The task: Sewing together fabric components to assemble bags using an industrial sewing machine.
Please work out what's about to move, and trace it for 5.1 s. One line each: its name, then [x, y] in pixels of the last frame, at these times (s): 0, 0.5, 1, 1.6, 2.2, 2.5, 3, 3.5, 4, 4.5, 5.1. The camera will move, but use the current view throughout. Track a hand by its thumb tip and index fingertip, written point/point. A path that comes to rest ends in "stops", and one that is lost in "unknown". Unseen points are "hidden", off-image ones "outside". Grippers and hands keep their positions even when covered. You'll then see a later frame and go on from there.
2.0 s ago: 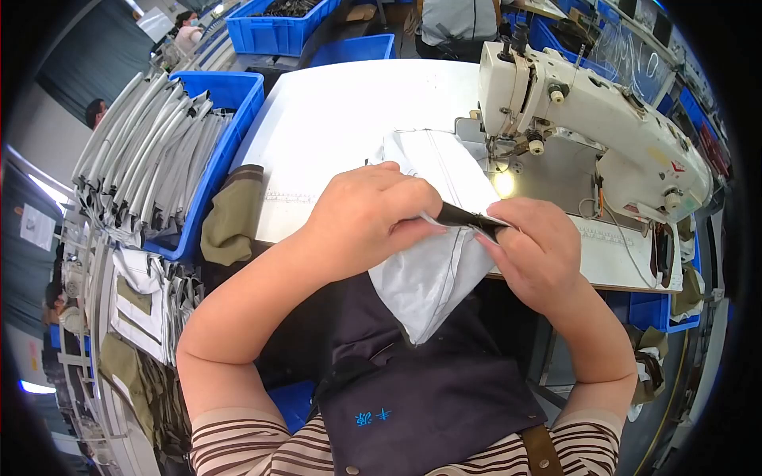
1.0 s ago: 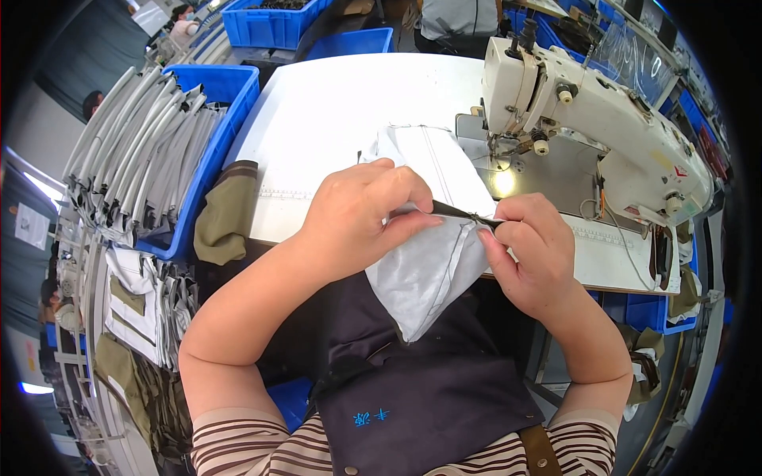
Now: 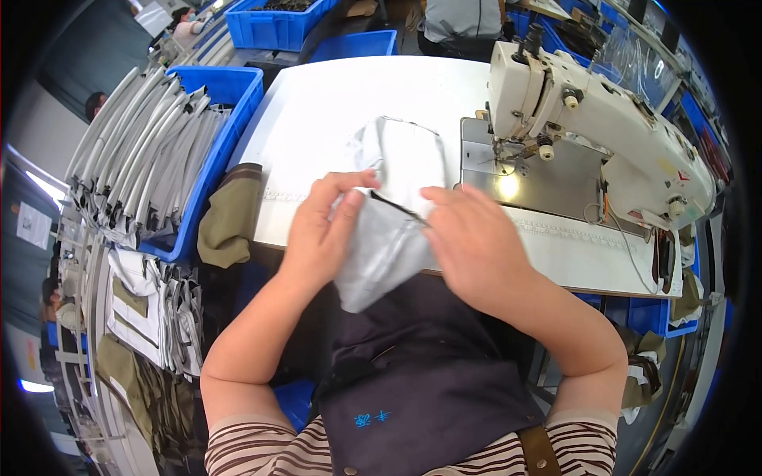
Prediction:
light gray and olive bag body: [388, 208] [344, 195] [429, 206] [427, 197] [427, 195] [425, 187] [418, 154] [417, 150] [419, 146] [416, 150] [416, 166]
left hand: [357, 192]/[370, 190] [389, 125]/[387, 124] [479, 172]/[475, 164] [481, 165]/[484, 149] [482, 162]/[486, 144] [483, 161]/[485, 147] [483, 197]/[485, 186] [475, 182]/[476, 178] [474, 194]/[485, 189] [472, 197]/[481, 190] [482, 205]/[493, 185]
right hand: [434, 231]/[438, 222] [411, 175]/[403, 198] [491, 225]/[506, 206] [495, 222]/[499, 184] [497, 220]/[498, 182] [494, 223]/[498, 189] [507, 214]/[507, 211] [503, 210]/[498, 206] [497, 220]/[496, 216] [497, 221]/[498, 216] [499, 221]/[505, 199]

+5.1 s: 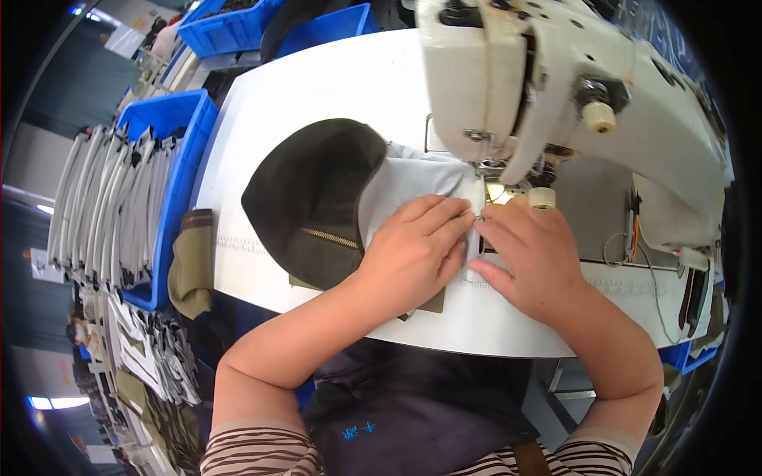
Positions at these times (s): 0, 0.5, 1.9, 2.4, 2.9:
light gray and olive bag body: [360, 202] [361, 194] [372, 147] [369, 140] [371, 139]
left hand: [456, 244]/[471, 216] [459, 238]/[474, 205] [454, 208]/[467, 195] [454, 194]/[469, 181] [453, 199]/[470, 188]
right hand: [477, 267]/[487, 238] [477, 266]/[483, 226] [484, 244]/[487, 202] [483, 241]/[488, 197] [483, 240]/[488, 195]

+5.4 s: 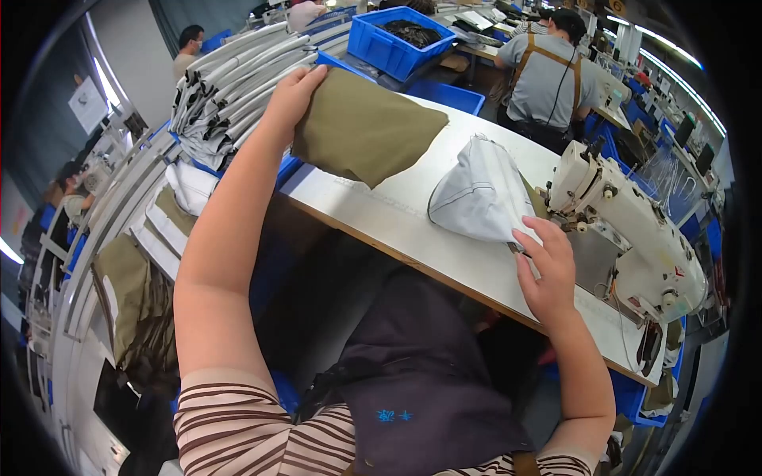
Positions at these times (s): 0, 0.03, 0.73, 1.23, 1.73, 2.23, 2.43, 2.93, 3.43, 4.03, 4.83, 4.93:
light gray and olive bag body: [482, 193] [482, 193] [482, 193] [482, 193] [518, 218] [499, 203] [474, 209] [445, 172] [453, 184] [460, 190] [469, 189] [471, 187]
olive fabric panel with brown zipper: [363, 129] [366, 127] [360, 90] [458, 192] [468, 178] [448, 198] [412, 207] [444, 220] [461, 231] [465, 237] [463, 231] [465, 229]
left hand: [321, 71]/[322, 83] [320, 63]/[324, 75] [325, 41]/[361, 45] [416, 201]/[411, 220] [506, 214]/[524, 199] [486, 218]/[492, 216] [465, 219]/[467, 215] [502, 208]/[505, 207] [511, 220]/[513, 217] [514, 235]/[509, 229] [518, 229]/[513, 222] [520, 228]/[516, 223]
right hand: [525, 258]/[519, 232] [518, 257]/[512, 232] [418, 296]/[440, 209] [472, 256]/[471, 236] [527, 236]/[537, 236] [529, 235]/[521, 231] [503, 231]/[497, 204] [500, 241]/[501, 257] [518, 270]/[517, 247] [521, 271]/[519, 251] [523, 269]/[524, 249] [524, 267]/[526, 247]

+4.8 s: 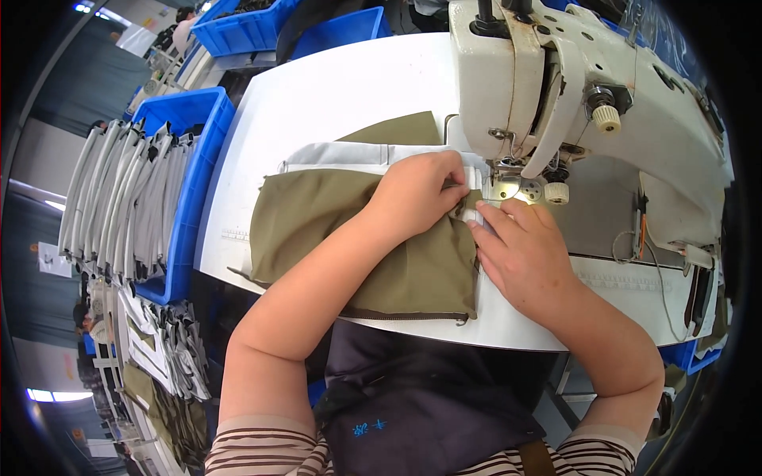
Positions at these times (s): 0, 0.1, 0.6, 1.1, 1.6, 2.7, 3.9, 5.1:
light gray and olive bag body: [375, 152] [378, 147] [389, 130] [391, 128] [391, 121] [393, 119] [315, 177] [190, 137]
olive fabric panel with brown zipper: [363, 244] [366, 238] [377, 220] [378, 218] [381, 210] [383, 207] [345, 271] [196, 262]
left hand: [462, 188]/[452, 179] [466, 183]/[458, 177] [480, 170]/[473, 163] [479, 167]/[470, 160] [480, 159]/[473, 148] [481, 157]/[473, 144] [292, 241]/[284, 232] [190, 203]/[180, 185]
right hand: [486, 254]/[476, 226] [488, 250]/[480, 221] [499, 234]/[493, 209] [502, 229]/[496, 203] [501, 234]/[498, 201] [502, 231]/[498, 199] [374, 210]/[360, 192] [209, 202]/[207, 170]

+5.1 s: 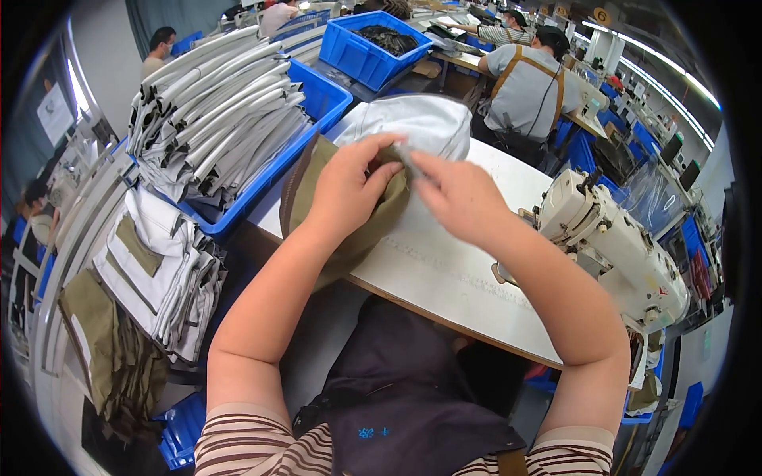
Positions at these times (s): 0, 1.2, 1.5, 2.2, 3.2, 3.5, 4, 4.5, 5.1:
light gray and olive bag body: [411, 125] [457, 197] [455, 199] [454, 193] [460, 189] stops
olive fabric panel with brown zipper: [345, 208] [438, 252] [440, 253] [451, 263] [458, 249] [457, 247] [456, 247] stops
left hand: [390, 165]/[391, 148] [500, 254]/[498, 244] [495, 230]/[492, 234] [500, 268]/[492, 260] [509, 262]/[518, 251] [509, 261]/[515, 251] [511, 259]/[518, 250] [514, 257]/[518, 247] [515, 252]/[516, 243]
right hand: [425, 177]/[418, 156] [502, 293]/[503, 276] [506, 296]/[504, 276] [511, 302]/[504, 281] [510, 290]/[518, 269] stops

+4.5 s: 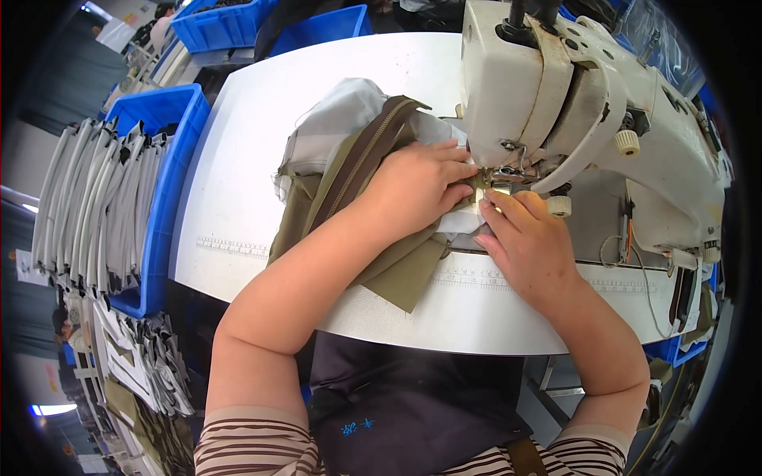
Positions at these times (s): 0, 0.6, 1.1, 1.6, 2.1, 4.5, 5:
light gray and olive bag body: [336, 125] [334, 123] [336, 123] [326, 140] [273, 221] hidden hidden
olive fabric panel with brown zipper: [364, 212] [363, 203] [363, 204] [359, 214] [346, 292] hidden hidden
left hand: [466, 191]/[471, 171] [466, 183]/[466, 166] [467, 184]/[470, 164] [458, 188]/[458, 166] [309, 314]/[276, 281] [389, 323]/[399, 272] [138, 307]/[121, 295]
right hand: [484, 243]/[487, 208] [483, 239]/[488, 203] [485, 235]/[487, 207] [485, 229]/[483, 207] [442, 361]/[443, 353] unknown

